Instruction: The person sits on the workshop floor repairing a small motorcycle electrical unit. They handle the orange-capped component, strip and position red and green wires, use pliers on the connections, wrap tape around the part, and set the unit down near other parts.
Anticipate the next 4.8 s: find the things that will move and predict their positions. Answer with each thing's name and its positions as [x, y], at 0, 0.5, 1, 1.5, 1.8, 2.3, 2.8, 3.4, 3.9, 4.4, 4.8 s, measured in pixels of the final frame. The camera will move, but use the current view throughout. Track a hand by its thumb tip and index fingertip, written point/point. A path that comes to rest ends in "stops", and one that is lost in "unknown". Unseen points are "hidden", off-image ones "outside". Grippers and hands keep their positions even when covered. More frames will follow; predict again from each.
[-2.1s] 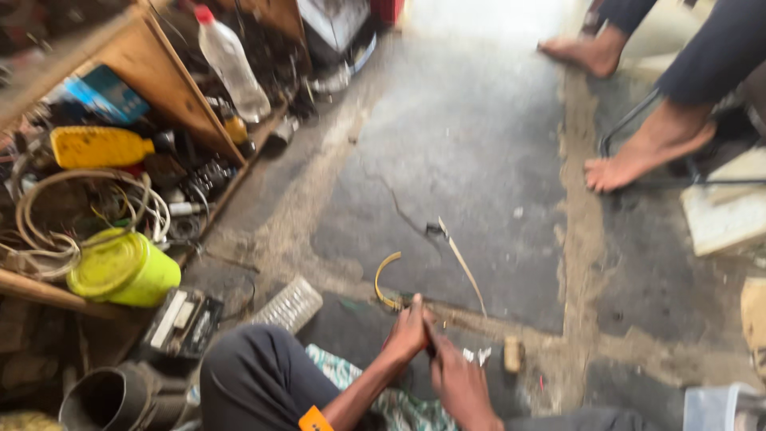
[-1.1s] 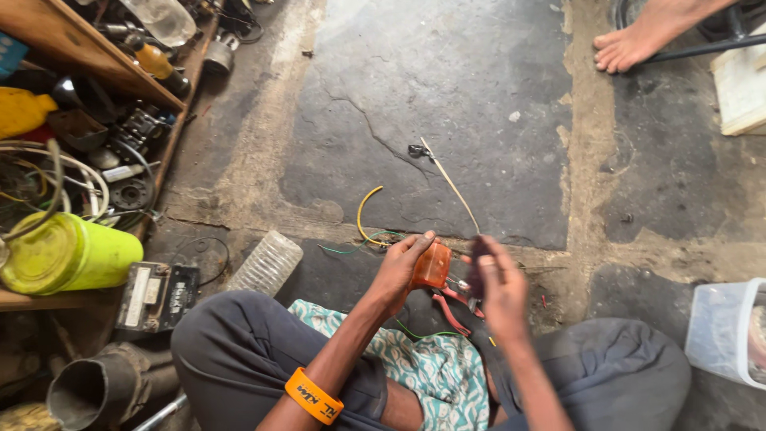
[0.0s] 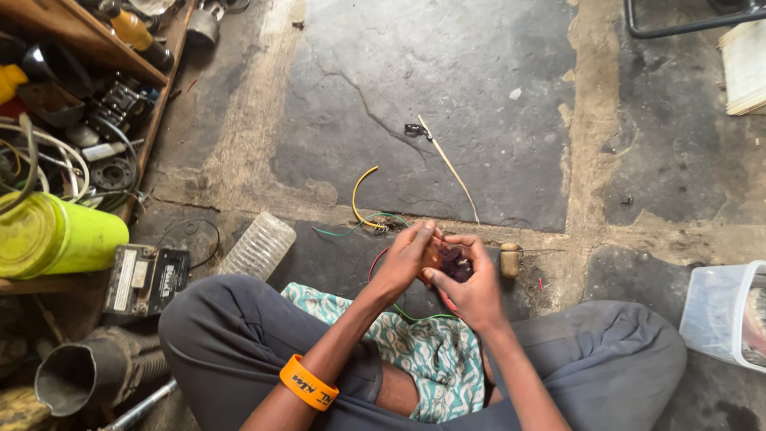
orange indicator lens: [433, 254] [440, 261] [444, 263] [446, 265] [447, 261] hidden hidden hidden hidden hidden hidden
dark purple rag: [455, 262] [468, 265] [471, 266] [474, 263] [473, 260] [476, 259] [476, 249] [475, 240] [487, 234] [499, 228] [503, 239]
left hand: [430, 221]/[441, 238] [438, 226]/[449, 245] [441, 227]/[451, 249] [449, 233]/[456, 250] [451, 231]/[454, 247] [460, 243]/[464, 250] [443, 217]/[438, 225] [442, 210]/[442, 212] [475, 244]/[460, 229] [444, 205]/[452, 226] [466, 236]/[448, 234]
right hand: [428, 270]/[444, 244] [454, 257]/[456, 248] [467, 255]/[459, 248] [453, 262]/[461, 251] [443, 274]/[458, 250] [468, 256]/[468, 236] [444, 227]/[441, 223] [474, 226]/[467, 207] [465, 230]/[451, 224] [499, 216]/[495, 203] [452, 256]/[448, 251]

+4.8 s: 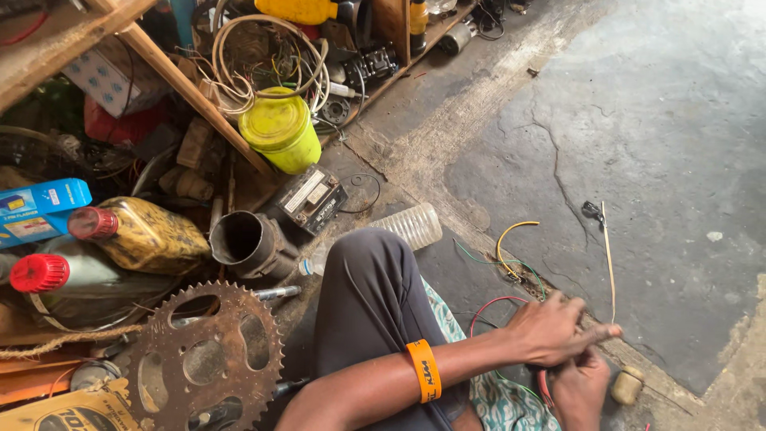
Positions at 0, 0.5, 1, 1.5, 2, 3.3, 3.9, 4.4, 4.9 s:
dark purple rag: [626, 361] [631, 379] [624, 373] [617, 368] hidden hidden hidden [740, 426] [672, 368]
left hand: [612, 336]/[575, 321] [624, 317]/[601, 321] [619, 349]/[572, 326] [617, 309]/[592, 325] [618, 343]/[572, 327] [615, 385]/[598, 344] [614, 341]/[577, 329] [565, 256]/[612, 299] [579, 259]/[635, 320]
right hand: [560, 343]/[558, 336] [659, 383]/[644, 358] [558, 352]/[558, 353] [645, 379]/[632, 354] [558, 356]/[556, 347] [578, 361]/[571, 343] [558, 347]/[555, 339] outside/[751, 404] outside

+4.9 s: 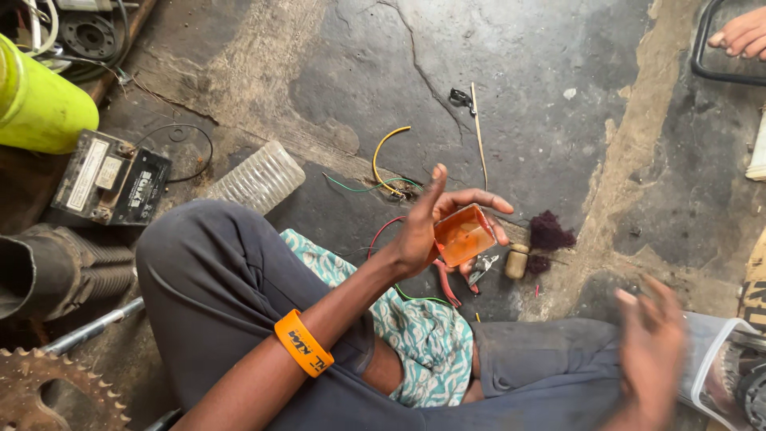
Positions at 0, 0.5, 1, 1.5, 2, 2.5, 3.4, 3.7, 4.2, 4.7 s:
orange indicator lens: [463, 235] [419, 242] [391, 246] [391, 246] [391, 246] [442, 248] [546, 252] [529, 237] [547, 242] [507, 245]
chrome bulb holder with red and green wires: [481, 267] [481, 267] [481, 267] [481, 267] [481, 267] [481, 267] [485, 269] [484, 258] [485, 244] [484, 242]
left hand: [443, 168]/[508, 212] [418, 253]/[416, 246] [493, 397]/[537, 338] [501, 374]/[530, 365] [526, 321]/[533, 295] [474, 195]/[467, 190] [456, 293]/[484, 252] [471, 278]/[484, 242] [489, 265]/[480, 228] [488, 260]/[488, 226]
right hand: [622, 300]/[648, 285] [606, 394]/[644, 376] [641, 420]/[642, 417] [654, 422]/[662, 424] [537, 296]/[541, 272] [399, 269]/[412, 254] [569, 251]/[564, 245] [538, 252]/[554, 228] [561, 243]/[551, 221] [503, 253]/[509, 221]

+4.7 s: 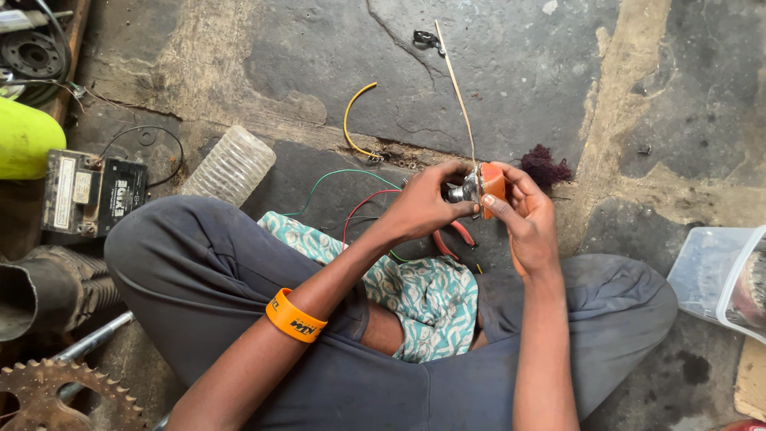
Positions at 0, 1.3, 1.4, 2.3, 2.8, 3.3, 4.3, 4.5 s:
left hand: [475, 209]/[472, 173] [467, 213]/[482, 170] [468, 214]/[484, 171] [478, 217]/[486, 168] [475, 218]/[484, 171] [477, 226]/[483, 173] [477, 182]/[465, 191] [473, 173]/[465, 191]
right hand: [487, 198]/[492, 164] [500, 197]/[498, 170] [498, 198]/[495, 170] [487, 221]/[509, 170] [489, 221]/[504, 176] [491, 222]/[500, 176] [502, 184]/[494, 181] [505, 180]/[491, 180]

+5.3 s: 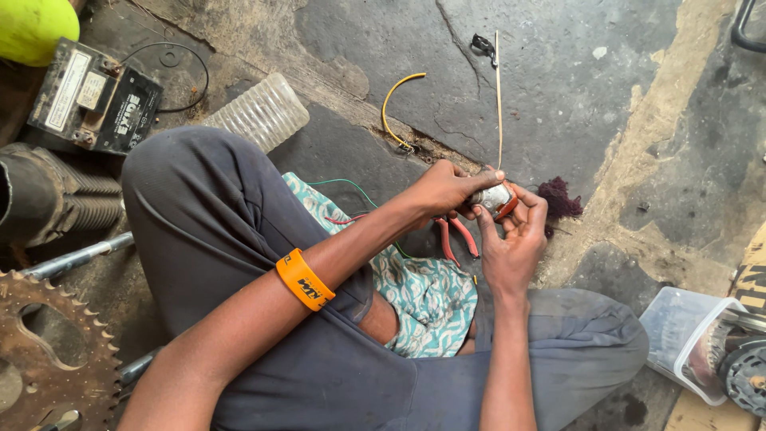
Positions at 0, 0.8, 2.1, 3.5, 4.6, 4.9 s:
orange indicator lens: [507, 201] [531, 182] [474, 157] [488, 188] [470, 151] [469, 125]
chrome bulb holder with red and green wires: [491, 198] [546, 204] hidden [506, 205] [482, 156] [498, 138]
left hand: [499, 177]/[483, 204] [520, 203]/[520, 181] [470, 172]/[472, 143] [497, 227]/[500, 202] [481, 172]/[460, 143] [503, 156]/[495, 138]
right hand: [479, 208]/[509, 186] [546, 230]/[530, 199] [580, 209]/[565, 204] [546, 221]/[519, 213] [494, 217]/[492, 194] [442, 238]/[460, 216]

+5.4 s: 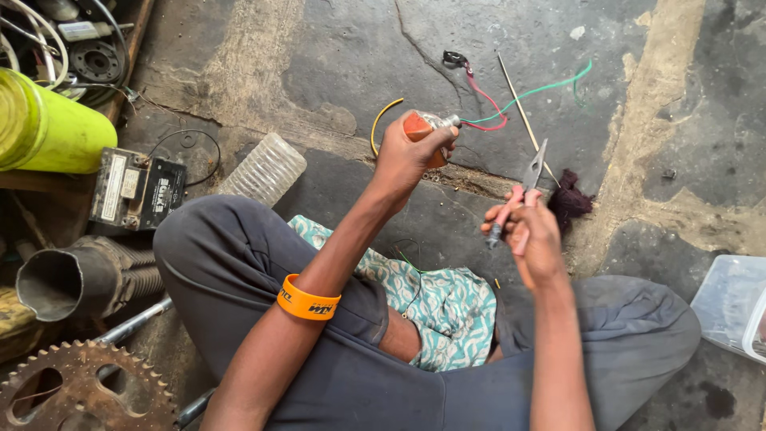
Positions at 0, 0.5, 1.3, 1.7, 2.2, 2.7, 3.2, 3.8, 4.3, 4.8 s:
orange indicator lens: [416, 127] [415, 130] [462, 168] [463, 169] [460, 168] [460, 170] [454, 169] hidden hidden hidden
chrome bulb holder with red and green wires: [443, 125] [441, 126] [471, 153] [472, 157] [477, 166] [474, 164] [463, 156] hidden hidden hidden
red-handled pliers: [523, 198] [480, 214] [512, 202] [483, 203] [505, 208] [509, 205] [485, 203] [477, 212] [474, 218] [469, 220]
left hand: [452, 132]/[442, 133] [450, 134]/[442, 134] [466, 158]/[460, 148] [467, 162]/[459, 150] [474, 190]/[463, 160] [468, 185]/[463, 155] [458, 160]/[451, 151] [443, 178]/[443, 166] [434, 181]/[436, 170] [432, 187]/[435, 174]
right hand: [529, 195]/[506, 206] [464, 219]/[465, 199] [497, 216]/[494, 195] [475, 229]/[469, 220] [492, 224]/[492, 217] [508, 221]/[493, 198] [484, 230]/[483, 179] [488, 248]/[476, 192] [483, 248]/[467, 197] [482, 248]/[464, 202]

